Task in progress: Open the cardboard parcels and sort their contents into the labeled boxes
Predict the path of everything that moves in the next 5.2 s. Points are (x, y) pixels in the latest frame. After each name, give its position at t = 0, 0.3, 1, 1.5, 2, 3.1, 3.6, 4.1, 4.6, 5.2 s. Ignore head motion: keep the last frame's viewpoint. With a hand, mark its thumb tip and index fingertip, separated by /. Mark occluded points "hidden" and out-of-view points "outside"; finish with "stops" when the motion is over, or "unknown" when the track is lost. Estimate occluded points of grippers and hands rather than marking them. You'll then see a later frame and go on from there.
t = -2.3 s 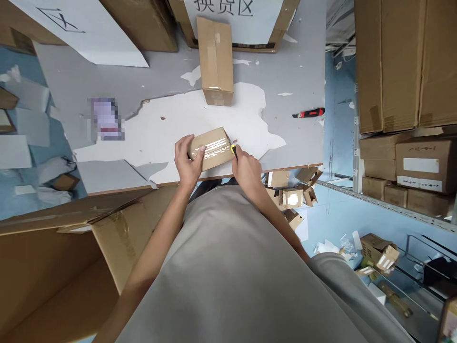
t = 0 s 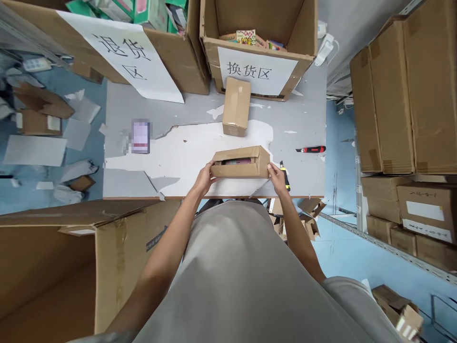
brown cardboard parcel with white label: (241, 162) (217, 165) (213, 164) (215, 161) (217, 171) (215, 164) (215, 165) (214, 162) (213, 161) (245, 132)
green and pink product box: (239, 162) (239, 162) (239, 162) (239, 162) (221, 167) hidden hidden hidden hidden (218, 154)
left hand: (212, 160)/(217, 163) (195, 162)/(196, 161) (199, 177)/(194, 164) (202, 172)/(201, 159) unknown
right hand: (268, 163)/(265, 162) (241, 164)/(238, 165) (236, 148)/(236, 153) (234, 156)/(236, 158) (242, 177)/(238, 174) (237, 174)/(238, 171) (237, 179)/(238, 174) (242, 169)/(240, 179) (244, 159)/(246, 180) (278, 161)/(272, 159)

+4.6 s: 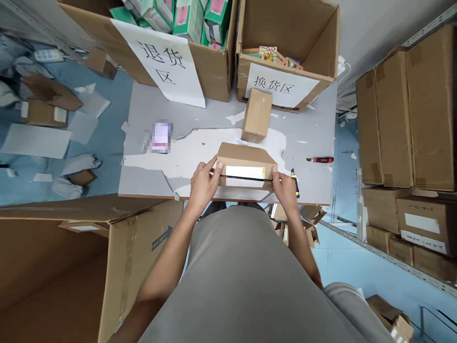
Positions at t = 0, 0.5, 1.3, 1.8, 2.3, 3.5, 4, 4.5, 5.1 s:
brown cardboard parcel with white label: (246, 166) (276, 142) (291, 153) (290, 141) stops
green and pink product box: hidden (231, 158) (231, 158) (241, 159) (239, 163) (234, 159) (239, 161) stops
left hand: (221, 163)/(219, 156) (245, 166)/(238, 153) (268, 167)/(270, 157) (230, 165)/(231, 151) (230, 177)/(226, 166) (229, 186)/(219, 173) (235, 190)/(234, 175) (241, 187)/(230, 170) (237, 187)/(236, 176)
right hand: (272, 166)/(269, 185) (301, 170)/(292, 167) (293, 173)/(296, 169) (254, 168)/(255, 159) (248, 148)/(246, 142) (236, 141)/(238, 136) (243, 143)/(244, 138) (246, 143)/(251, 137) (249, 140)/(249, 136)

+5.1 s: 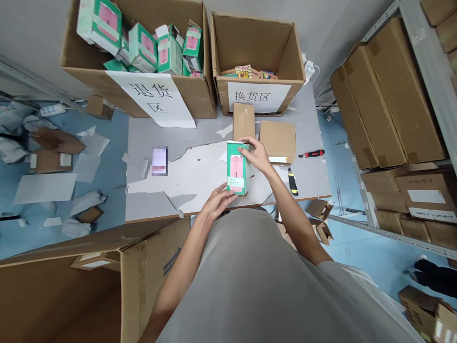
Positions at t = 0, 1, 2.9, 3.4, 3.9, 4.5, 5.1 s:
brown cardboard parcel with white label: (278, 142) (278, 142) (279, 141) (246, 170) (232, 185) stops
green and pink product box: (237, 168) (227, 160) (181, 55) stops
left hand: (234, 192)/(233, 182) (215, 175)/(226, 174) (266, 152)/(261, 145) (231, 186)/(225, 184) (208, 185)/(207, 183) (227, 161)/(225, 149) (220, 156)/(222, 156)
right hand: (236, 146)/(236, 143) (225, 138)/(226, 132) (289, 145)/(289, 146) (267, 185)/(266, 172) (259, 186)/(253, 175) (241, 163)/(243, 154) (246, 161)/(247, 161)

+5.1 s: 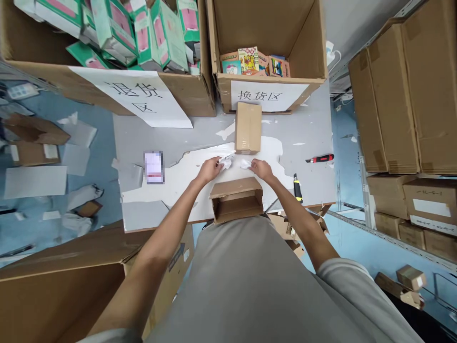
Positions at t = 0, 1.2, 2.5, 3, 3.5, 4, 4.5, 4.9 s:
brown cardboard parcel with white label: (237, 199) (239, 196) (279, 222) (325, 268) (305, 246) hidden hidden hidden
narrow taped cardboard parcel: (248, 128) (248, 128) (248, 128) (248, 128) (248, 128) (248, 128) (250, 128) (238, 138)
crumpled white packing paper: (234, 163) hidden (271, 224) hidden hidden hidden hidden hidden
right hand: (251, 168)/(252, 168) (257, 181)/(254, 177) unknown

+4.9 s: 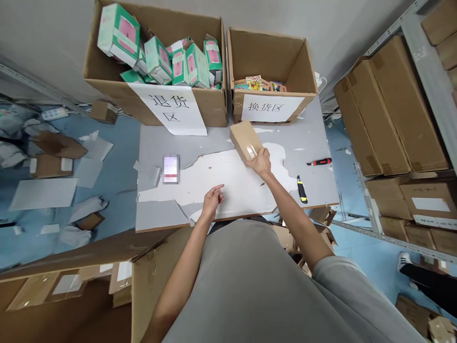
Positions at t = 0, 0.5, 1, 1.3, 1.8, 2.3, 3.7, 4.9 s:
narrow taped cardboard parcel: (246, 143) (244, 186) stops
left hand: (221, 189)/(224, 186) (232, 200)/(229, 185) (233, 197)/(232, 193) (234, 193)/(233, 191) (231, 201)/(231, 196) (229, 192)/(228, 190) (229, 197)/(230, 196) (228, 186)/(228, 186)
right hand: (247, 162)/(256, 151) (265, 195)/(262, 176) (263, 191)/(263, 186) (265, 189)/(265, 190) (267, 198)/(266, 196) (270, 185)/(268, 184) (266, 189)/(263, 189) (266, 179)/(265, 180)

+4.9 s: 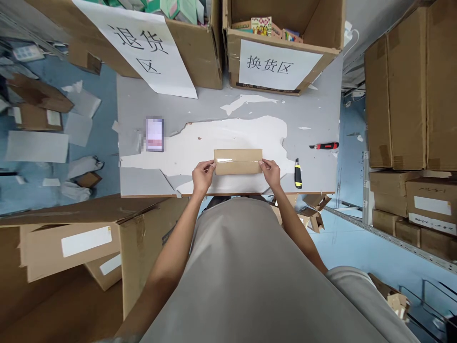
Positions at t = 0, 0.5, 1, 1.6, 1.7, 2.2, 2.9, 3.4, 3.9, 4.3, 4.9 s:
narrow taped cardboard parcel: (238, 162) (252, 160) (256, 161) (234, 159) (230, 159) (214, 157) (239, 158) (240, 163) (241, 167) stops
yellow and black utility knife: (298, 174) (298, 174) (298, 174) (298, 174) (298, 174) (298, 174) (298, 174) (298, 174) (297, 168) (293, 169) (238, 166)
left hand: (215, 162)/(215, 162) (249, 179)/(253, 169) (257, 180)/(261, 166) (214, 163)/(212, 157) (206, 162)/(206, 156) (188, 159)/(192, 158) (220, 167)/(216, 163) (220, 173)/(216, 170) (220, 165)/(214, 160) (223, 169)/(220, 161) (223, 171)/(223, 163)
right hand: (258, 159)/(258, 160) (279, 159)/(274, 162) (282, 159)/(276, 165) (252, 164)/(255, 158) (243, 170)/(247, 157) (202, 182)/(202, 157) (259, 164)/(260, 164) (259, 171)/(261, 170) (292, 168)/(296, 165) (292, 169)/(295, 161) (239, 169)/(235, 164)

